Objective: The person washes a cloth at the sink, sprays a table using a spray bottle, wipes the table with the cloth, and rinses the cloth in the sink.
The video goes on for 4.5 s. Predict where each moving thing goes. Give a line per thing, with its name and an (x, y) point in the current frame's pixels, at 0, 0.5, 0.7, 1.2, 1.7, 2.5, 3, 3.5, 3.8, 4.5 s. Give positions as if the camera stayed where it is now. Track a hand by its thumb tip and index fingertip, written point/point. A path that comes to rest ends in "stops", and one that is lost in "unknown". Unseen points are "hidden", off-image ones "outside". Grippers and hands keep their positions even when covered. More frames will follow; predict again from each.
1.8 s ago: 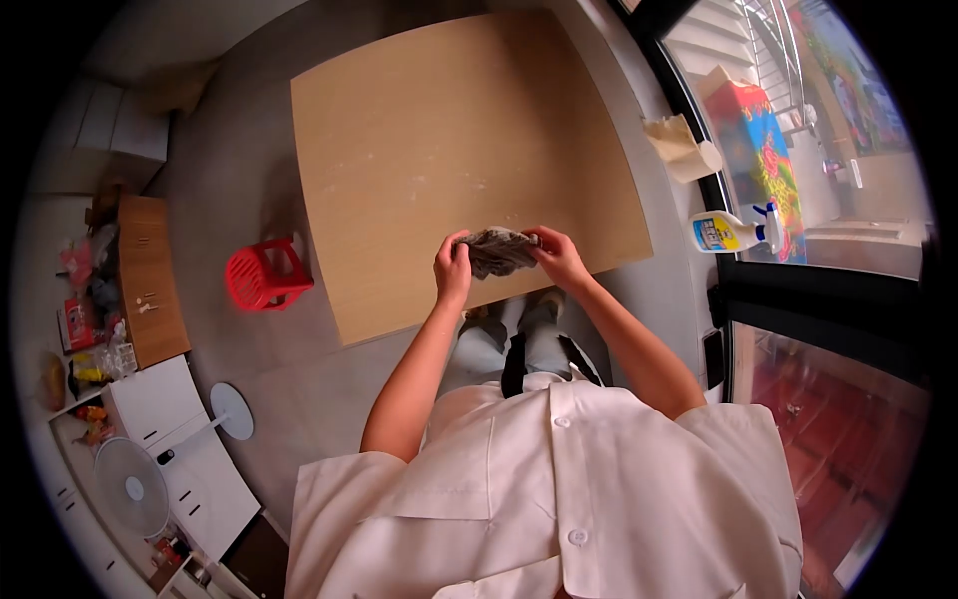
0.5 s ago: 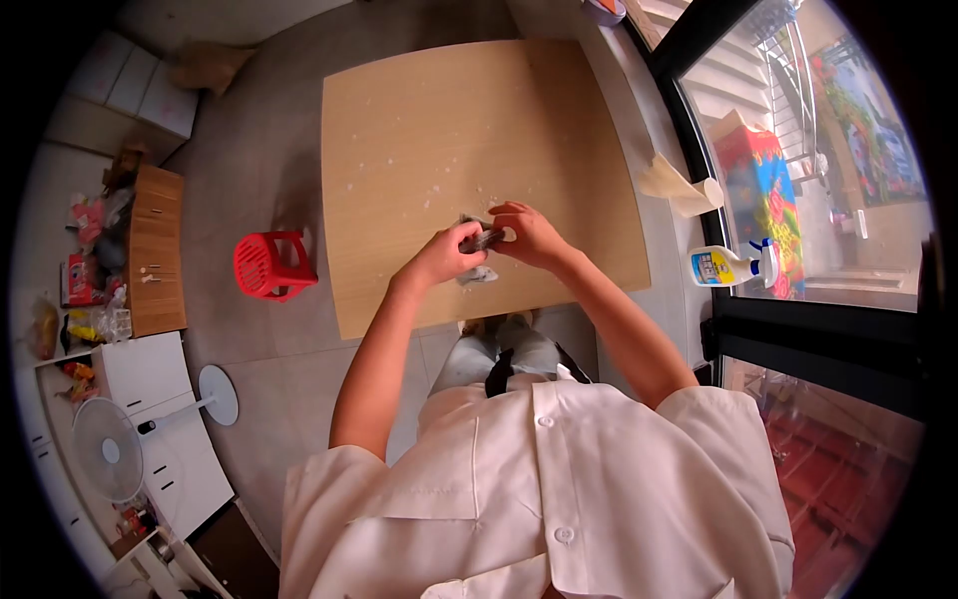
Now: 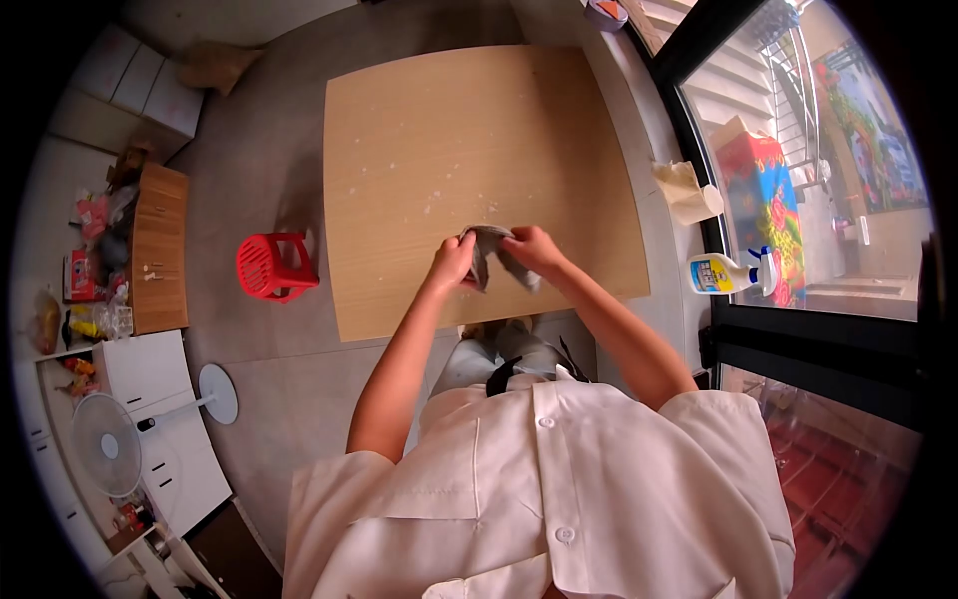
gray striped cloth: (491, 247) (485, 251) (486, 242) (505, 244) (498, 252) (506, 261) (523, 256) (480, 242) (406, 239) (378, 280)
left hand: (470, 234)/(472, 250) (471, 233)/(473, 233) (472, 230)/(473, 235) (494, 265)/(498, 254) (472, 254)/(474, 245) (493, 265)/(496, 240) (509, 264)/(507, 256) (447, 251)/(443, 244) (379, 255)/(376, 246) (354, 263)/(356, 257)
right hand: (502, 239)/(508, 243) (486, 265)/(482, 241) (501, 252)/(495, 235) (509, 236)/(517, 221) (525, 249)/(511, 242) (538, 241)/(524, 245) (550, 231)/(535, 230) (507, 221)/(508, 221) (439, 220)/(443, 214) (398, 249)/(396, 248)

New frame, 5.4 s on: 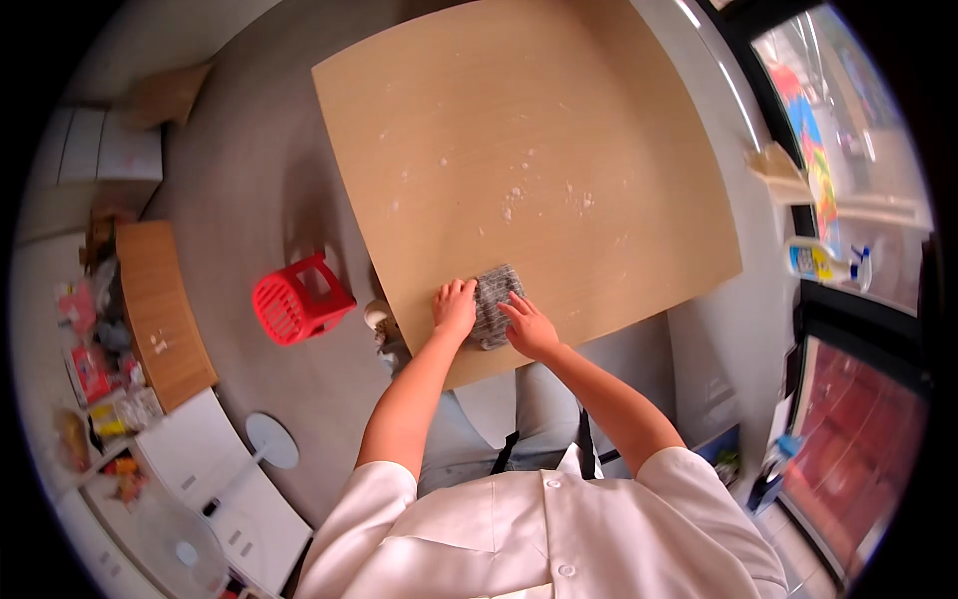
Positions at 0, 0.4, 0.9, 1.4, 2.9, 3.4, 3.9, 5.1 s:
gray striped cloth: (494, 304) (477, 355) (482, 337) (487, 350) (403, 228) (419, 261) (361, 139) (402, 216)
left hand: (476, 304)/(479, 286) (437, 352)/(438, 341) (481, 357)/(487, 330) (480, 376)/(480, 350) (394, 253)/(405, 225) (404, 284)/(419, 259) (345, 169)/(358, 140) (383, 244)/(405, 218)
right hand: (509, 329)/(501, 305) (453, 387)/(457, 358) (481, 361)/(484, 335) (478, 379)/(474, 354) (385, 255)/(397, 227) (397, 286)/(414, 262) (340, 160)/(353, 138) (378, 243)/(396, 220)

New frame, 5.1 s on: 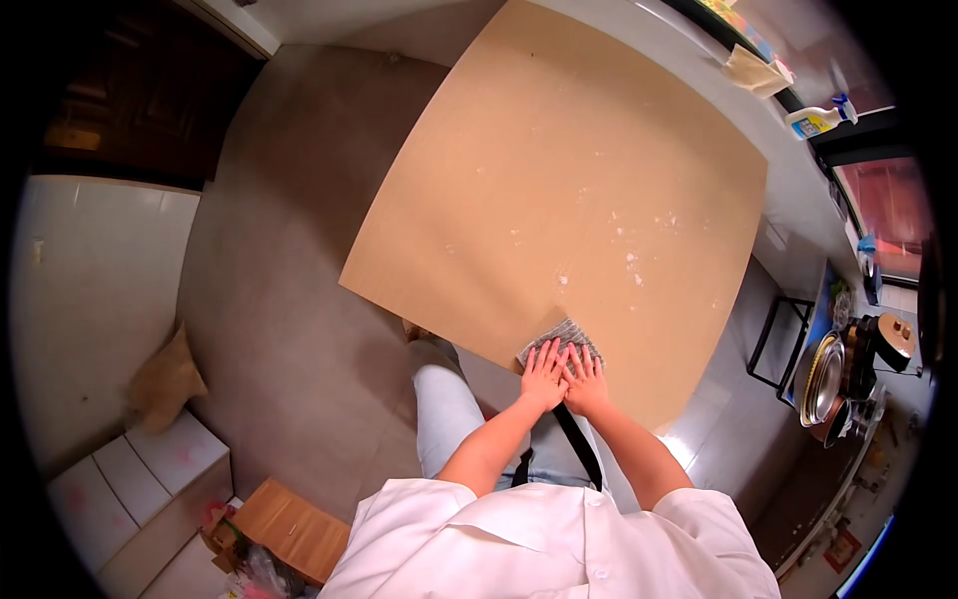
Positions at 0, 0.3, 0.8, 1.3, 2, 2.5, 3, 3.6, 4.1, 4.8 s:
gray striped cloth: (561, 349) (524, 330) (385, 243) (523, 273) (667, 362) (578, 283) (421, 262) (517, 312) (660, 395) (636, 351)
left hand: (565, 382)/(566, 349) (520, 358)/(523, 326) (377, 264)/(372, 230) (517, 287)/(525, 257) (666, 375)/(677, 352) (566, 308)/(566, 270) (413, 289)/(402, 253) (500, 335)/(509, 299) (650, 409)/(668, 386) (625, 373)/(629, 343)
right hand: (562, 384)/(559, 356) (520, 359)/(518, 331) (370, 272)/(374, 240) unknown

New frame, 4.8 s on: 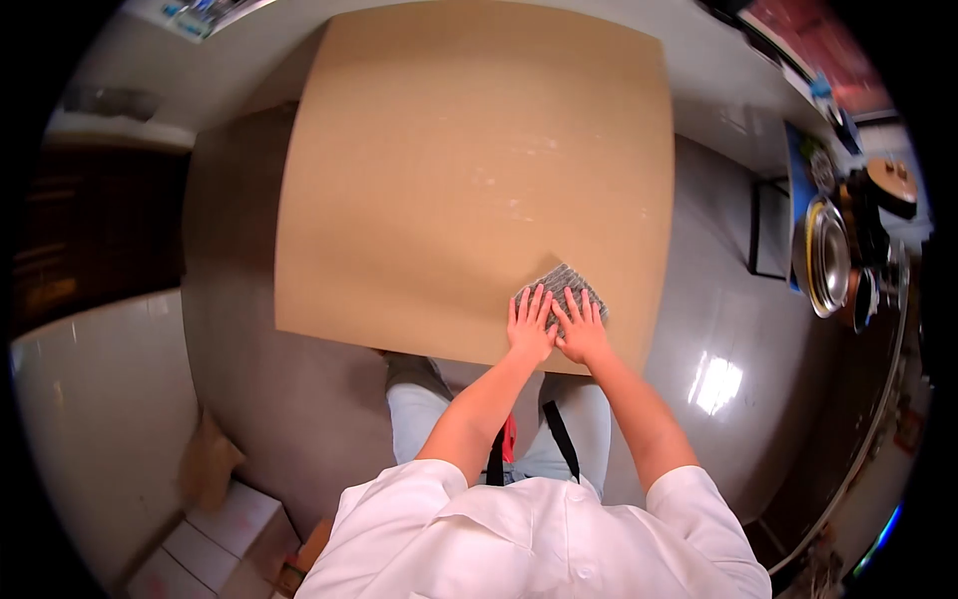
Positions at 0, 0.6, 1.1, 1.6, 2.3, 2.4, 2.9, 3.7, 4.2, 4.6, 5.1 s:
gray striped cloth: (560, 298) (350, 303) (333, 307) (339, 308) (320, 299) (324, 301) (332, 302) (312, 227) (309, 290) (311, 222) (341, 93)
left hand: (555, 326)/(548, 293) (350, 331)/(340, 300) (333, 350)/(333, 323) (342, 336)/(344, 303) (304, 332)/(319, 306) (307, 330)/(323, 306) (300, 309)/(324, 295) (285, 224)/(310, 211) (280, 293)/(306, 287) (281, 221)/(308, 210) (314, 93)/(342, 80)

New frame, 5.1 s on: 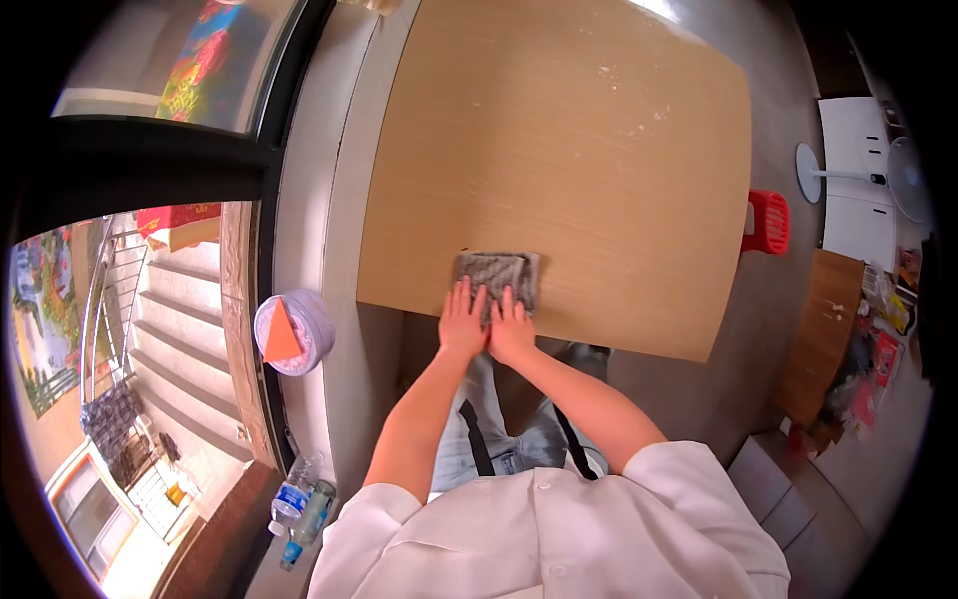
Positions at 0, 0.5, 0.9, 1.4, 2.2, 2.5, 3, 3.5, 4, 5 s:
gray striped cloth: (497, 286) (477, 282) (606, 303) (689, 307) (460, 251) (423, 253) (416, 219) (567, 239) (686, 265) (395, 214)
left hand: (490, 323)/(480, 285) (475, 320)/(463, 282) (595, 342)/(598, 303) (680, 340)/(687, 309) (454, 294)/(446, 256) (436, 281)/(410, 263) (440, 218)/(406, 197) unknown
right hand: (491, 331)/(496, 300) (479, 329)/(484, 304) (594, 346)/(605, 324) (676, 341)/(685, 323) (464, 298)/(457, 264) (435, 289)/(430, 267) (551, 296)/(543, 288) (634, 321)/(627, 314) (695, 368)/(690, 364) (546, 292)/(541, 287)

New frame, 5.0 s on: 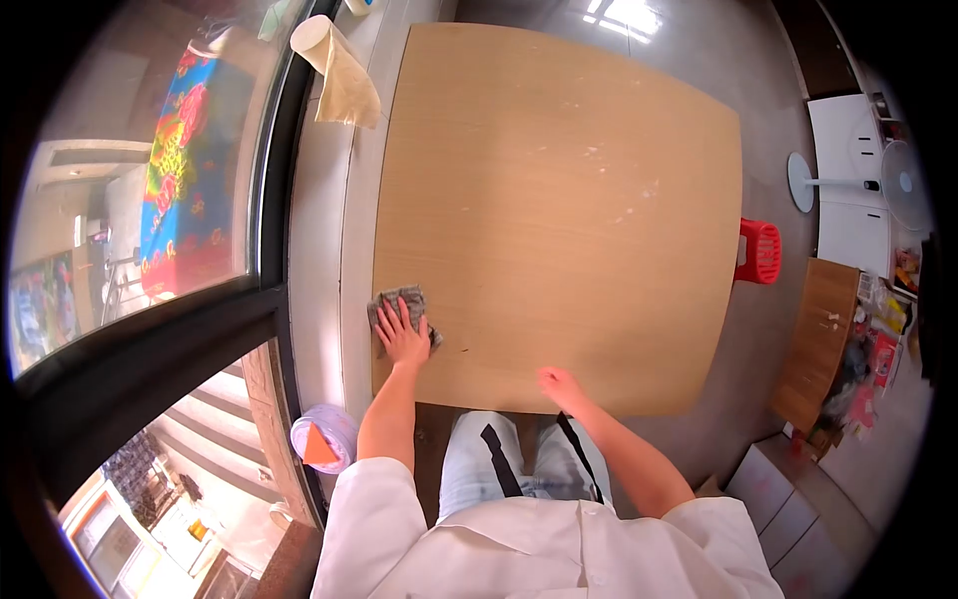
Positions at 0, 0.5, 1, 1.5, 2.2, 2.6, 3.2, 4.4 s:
gray striped cloth: (403, 320) (536, 308) (652, 297) (645, 366) (429, 360) (423, 372) (467, 240) (645, 397)
right hand: (544, 381)/(539, 373) (589, 398)/(581, 392) (672, 408)/(665, 403) (676, 413)/(670, 409) (562, 397)/(557, 396) (551, 380)/(547, 377) (579, 404)/(576, 399) (677, 388)/(643, 377)

